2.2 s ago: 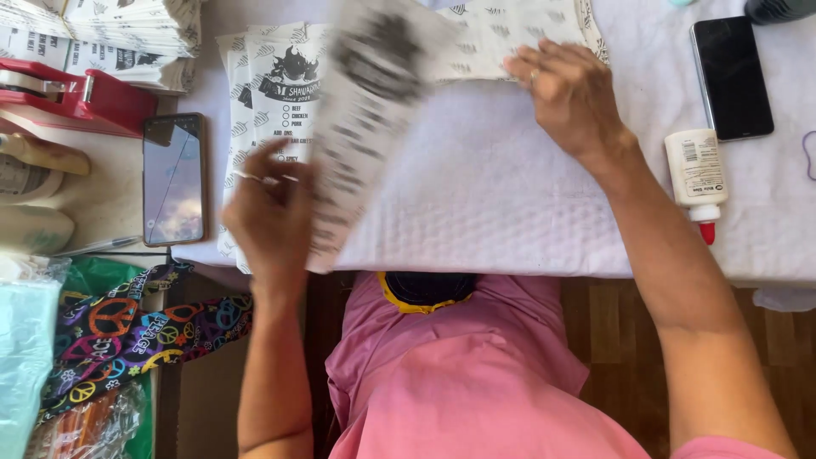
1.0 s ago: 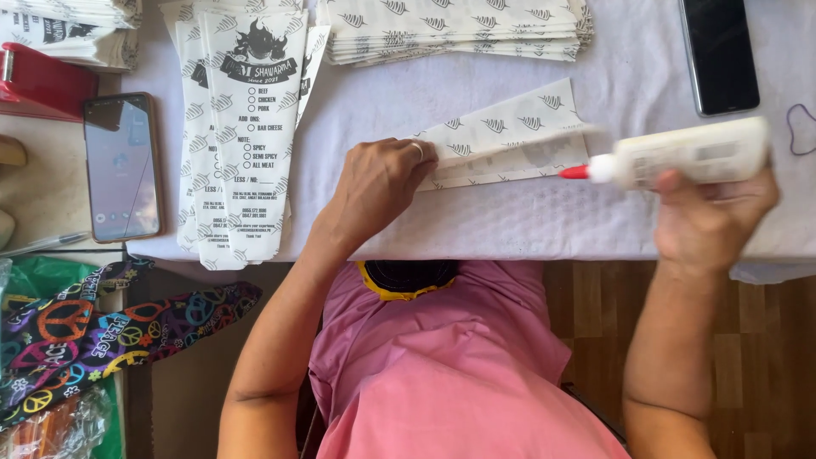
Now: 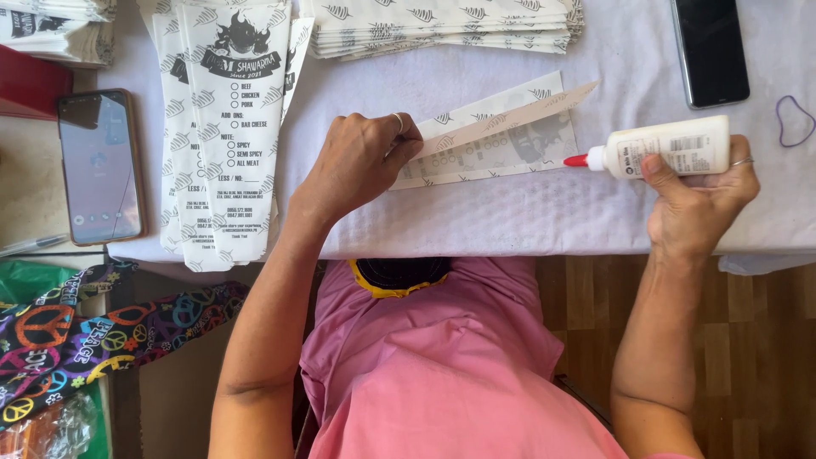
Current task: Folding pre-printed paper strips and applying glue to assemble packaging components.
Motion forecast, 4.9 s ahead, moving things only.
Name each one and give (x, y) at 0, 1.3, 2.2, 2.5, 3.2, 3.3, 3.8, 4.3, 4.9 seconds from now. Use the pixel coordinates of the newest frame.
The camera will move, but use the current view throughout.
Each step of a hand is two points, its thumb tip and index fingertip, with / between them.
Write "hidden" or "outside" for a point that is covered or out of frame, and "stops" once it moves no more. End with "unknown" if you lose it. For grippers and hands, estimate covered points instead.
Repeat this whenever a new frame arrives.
white glue bottle with red tip: (660, 149) (655, 137) (675, 140) (675, 140) (675, 140) (675, 140) (675, 140) (675, 144) (669, 148)
printed paper shawarma sleeve: (487, 138) (468, 142) (464, 144) (463, 144) (470, 174) (469, 218) (210, 93) (251, 133) (251, 133)
printed paper shawarma sleeve: (446, 10) (446, 10) (446, 10) (446, 10) (446, 10) (446, 10) (446, 8) (479, 126) (488, 129)
left hand: (413, 141)/(405, 148) (432, 204)/(435, 158) (377, 240)/(375, 182) (446, 226)/(426, 169) (466, 265)/(448, 194) (426, 245)/(440, 234) (198, 142)/(203, 144) (407, 164)/(405, 138) (434, 181)/(432, 155)
right hand: (642, 154)/(696, 156) (677, 125)/(701, 123) (550, 213)/(570, 148) (551, 202)/(567, 149) (563, 101)/(595, 78) (557, 76)/(575, 46) (516, 45)/(482, 37) (666, 142)/(719, 106) (663, 158)/(696, 141)

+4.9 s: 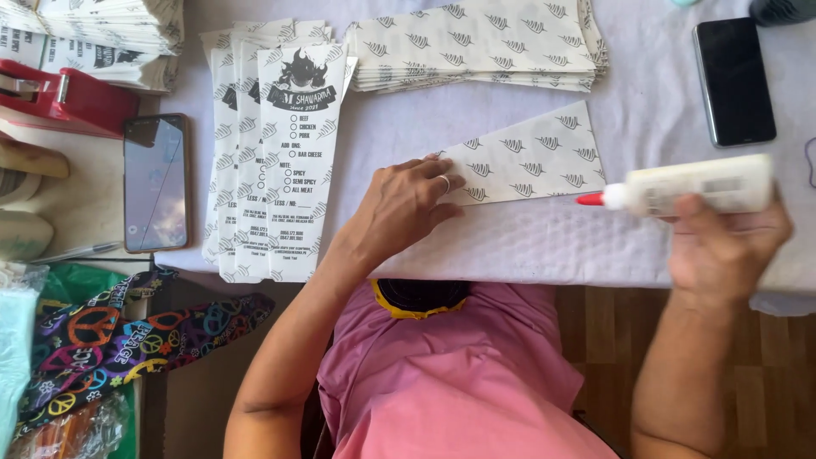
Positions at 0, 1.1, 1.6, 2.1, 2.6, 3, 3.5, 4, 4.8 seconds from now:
white glue bottle with red tip: (691, 187) (684, 179) (660, 182) (475, 188) (612, 169) (682, 160) (689, 179) stops
printed paper shawarma sleeve: (513, 162) (513, 161) (512, 164) (493, 156) (494, 170) (493, 168) (494, 168) (488, 199) (276, 137)
printed paper shawarma sleeve: (478, 38) (478, 38) (478, 38) (478, 38) (478, 38) (478, 38) (478, 38) (478, 38) (498, 145)
left hand: (459, 208)/(458, 185) (442, 163)/(431, 169) (441, 162)/(430, 170) (435, 155)/(429, 159) (458, 214)/(448, 183) (467, 248)/(468, 193) (416, 259)/(413, 198) (489, 287)/(485, 215) (298, 159)/(264, 155)
right hand: (686, 196)/(719, 181) (671, 179)/(716, 178) (653, 183)/(691, 183) (474, 195)/(507, 180) (625, 159)/(649, 144) (685, 158)/(701, 139) (567, 240)/(601, 172) (599, 168)/(615, 154) (544, 162)/(513, 155)

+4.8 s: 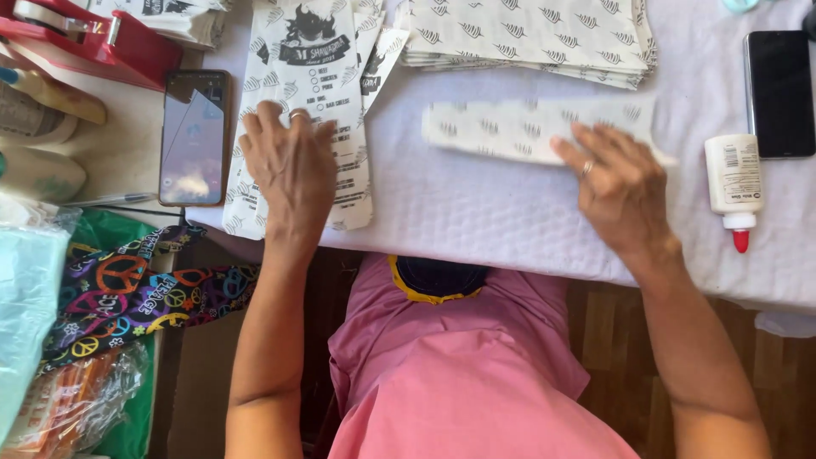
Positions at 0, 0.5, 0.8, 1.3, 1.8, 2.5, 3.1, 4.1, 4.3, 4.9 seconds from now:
white glue bottle with red tip: (736, 182) (731, 185) (765, 183) (727, 204) (702, 199) (657, 191) (748, 210) (502, 168) (719, 181) (745, 194)
printed paper shawarma sleeve: (542, 131) (543, 157) (550, 157) (552, 156) (565, 153) (560, 157) (559, 157) (566, 150) (556, 156) (547, 155)
left hand: (337, 127)/(304, 120) (377, 118)/(359, 89) (475, 168)/(483, 147) (479, 181)/(469, 172) (472, 163)/(461, 176) (468, 150)/(459, 158) (470, 149)/(459, 156) (469, 149)/(467, 147) (473, 177)/(462, 180) (476, 181)/(471, 186)
right hand: (585, 154)/(555, 143) (715, 193)/(761, 159) (764, 180)/(754, 178) (774, 225)/(754, 194) unknown

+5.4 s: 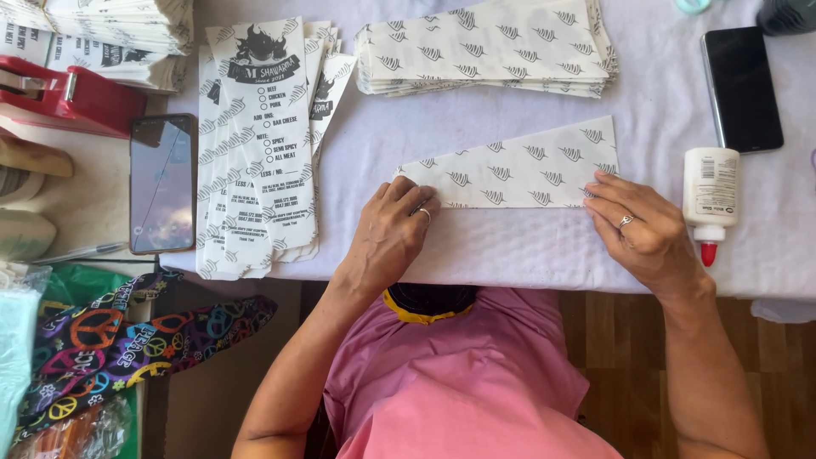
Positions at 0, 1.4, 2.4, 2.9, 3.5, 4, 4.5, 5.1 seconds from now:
printed paper shawarma sleeve: (513, 171) (510, 171) (493, 175) (499, 173) (501, 176) (501, 172) (502, 169) (506, 257)
left hand: (426, 202)/(433, 201) (431, 220)/(450, 210) (387, 217)/(390, 167) (435, 207)/(440, 196) (420, 222)/(432, 219) (463, 190)/(447, 165) (467, 209)/(477, 158) (462, 293)/(470, 280)
right hand: (592, 200)/(588, 198) (524, 188)/(525, 186) (537, 204)/(567, 116) (538, 206)/(568, 116) (540, 203)/(567, 116) (539, 201)/(565, 111) (538, 207)/(568, 113) (563, 94)/(578, 53)

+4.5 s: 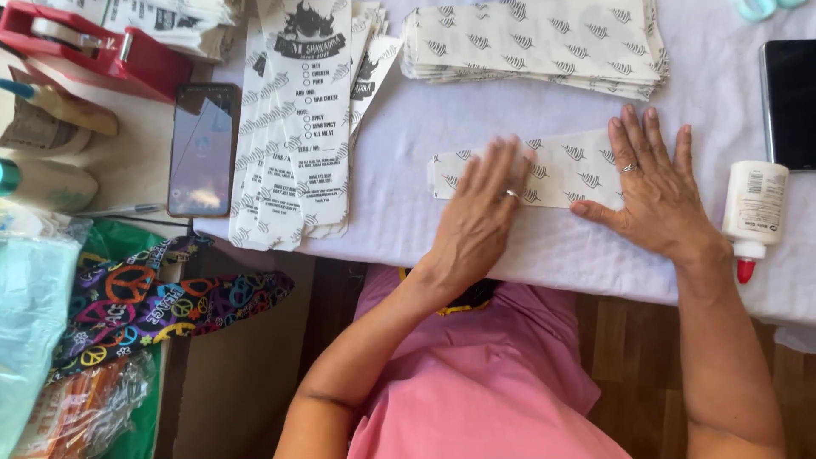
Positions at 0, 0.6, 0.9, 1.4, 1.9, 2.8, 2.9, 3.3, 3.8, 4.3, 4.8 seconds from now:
white glue bottle with red tip: (756, 210) (756, 210) (756, 210) (756, 210) outside (765, 218) (776, 219) (703, 209) (543, 186) (714, 175) (760, 205)
printed paper shawarma sleeve: (542, 171) (539, 260) (338, 114) (313, 126) stops
printed paper shawarma sleeve: (535, 41) (535, 41) (536, 51) (554, 173) (551, 172) (562, 172) (564, 172) (560, 173) (553, 160) (547, 169) (548, 172)
left hand: (500, 208)/(517, 158) (489, 291)/(498, 279) (322, 151)/(311, 136) (447, 173)/(454, 147) (498, 199)/(499, 184) (490, 158)/(477, 164) (489, 159)/(477, 163) (488, 155)/(477, 165) (489, 148)/(485, 153) (484, 212)/(507, 192) (487, 224)/(508, 198)
right hand: (574, 213)/(615, 120) (612, 101)/(633, 60) (588, 91)/(572, 76) (756, 209)/(805, 182) (803, 235)/outside (749, 213)/(796, 222) (763, 216)/(805, 224) (693, 210)/(732, 210) (532, 192)/(569, 192) (719, 169)/(729, 159) (575, 232)/(599, 183)

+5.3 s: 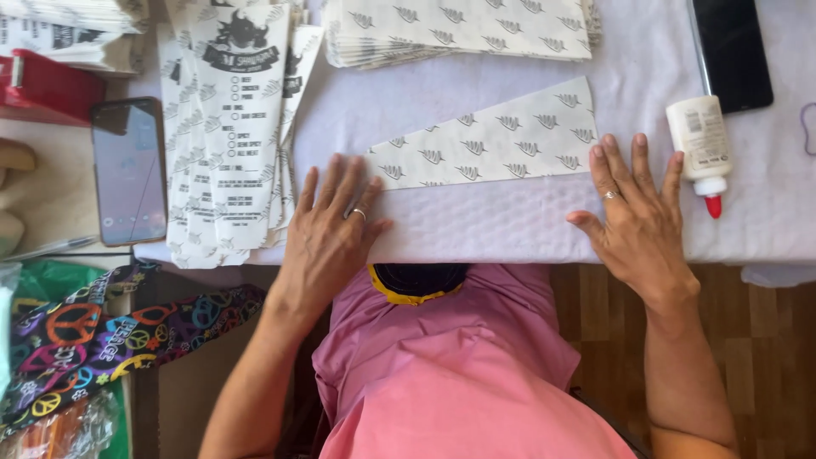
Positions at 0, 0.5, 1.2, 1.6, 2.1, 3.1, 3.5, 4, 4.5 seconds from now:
white glue bottle with red tip: (700, 145) (700, 145) (700, 145) (703, 151) (724, 159) (711, 164) (652, 162) (482, 160) (544, 138)
printed paper shawarma sleeve: (491, 143) (483, 199) (242, 119) (240, 137) stops
printed paper shawarma sleeve: (465, 20) (465, 20) (473, 137) (478, 150) (496, 144) (502, 144) (500, 142) (484, 134) (475, 146)
left hand: (390, 219)/(375, 183) (450, 248)/(472, 214) (211, 164)/(209, 155) (406, 167)/(413, 140) (429, 181)/(431, 165) (418, 150)/(414, 151) (416, 147)/(412, 152) (419, 139)/(413, 145) (419, 169)/(424, 158)
right hand: (569, 220)/(595, 147) (589, 113)/(602, 94) (547, 161)/(507, 136) (692, 153)/(757, 121) (706, 167)/(750, 128) (702, 159)/(734, 162) (645, 162)/(678, 161) (486, 169)/(515, 154) (564, 143)/(604, 104)

